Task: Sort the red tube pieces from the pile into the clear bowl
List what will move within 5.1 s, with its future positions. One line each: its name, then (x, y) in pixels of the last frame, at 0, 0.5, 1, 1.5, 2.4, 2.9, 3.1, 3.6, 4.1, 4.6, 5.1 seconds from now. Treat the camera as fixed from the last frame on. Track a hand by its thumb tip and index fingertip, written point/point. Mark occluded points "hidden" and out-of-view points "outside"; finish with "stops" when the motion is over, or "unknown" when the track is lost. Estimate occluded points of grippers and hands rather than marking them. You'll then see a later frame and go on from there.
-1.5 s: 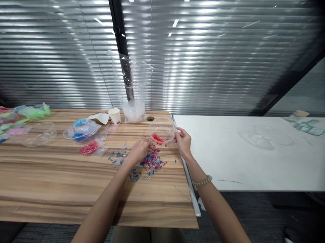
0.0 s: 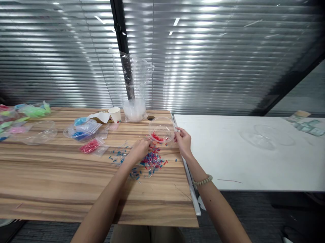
clear plastic bowl: (161, 132) (161, 131) (161, 132) (161, 132) (164, 131) (162, 131) (158, 133) (159, 132) (160, 131) (165, 127) (166, 127)
left hand: (151, 148)/(150, 149) (151, 148)/(150, 149) (151, 147)/(150, 148) (147, 144)/(150, 144) (149, 133)/(146, 136) (153, 135)/(152, 136) (149, 136)/(150, 137) (152, 140)/(154, 141) (152, 137)/(151, 138) (144, 164)/(145, 160) (140, 163)/(141, 160)

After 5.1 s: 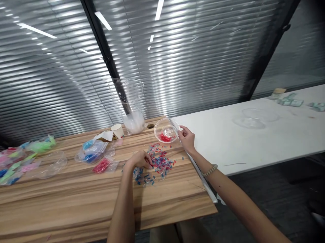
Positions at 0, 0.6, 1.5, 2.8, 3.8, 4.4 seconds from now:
clear plastic bowl: (167, 131) (165, 133) (160, 140) (168, 132) (167, 134) (164, 138)
left hand: (151, 169)/(152, 167) (153, 168)/(151, 166) (153, 143)/(156, 142) (173, 153)/(176, 150) (174, 156)/(179, 156) (153, 140)/(154, 132)
right hand: (179, 131)/(178, 127) (178, 133)/(176, 128) (173, 137)/(170, 133) (180, 131)/(180, 127) (179, 132)/(178, 128) (175, 134)/(173, 129)

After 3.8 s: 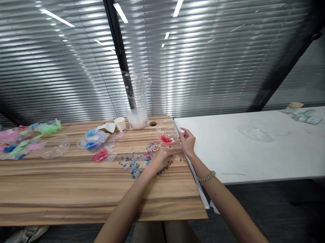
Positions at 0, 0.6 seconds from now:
left hand: (172, 156)/(177, 157) (153, 137)/(155, 129)

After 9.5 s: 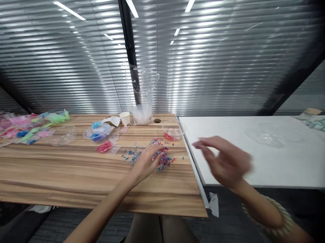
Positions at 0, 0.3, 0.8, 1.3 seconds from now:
right hand: (195, 147)/(190, 141) (166, 140)/(161, 139) (166, 147)/(162, 147) (164, 151)/(162, 149)

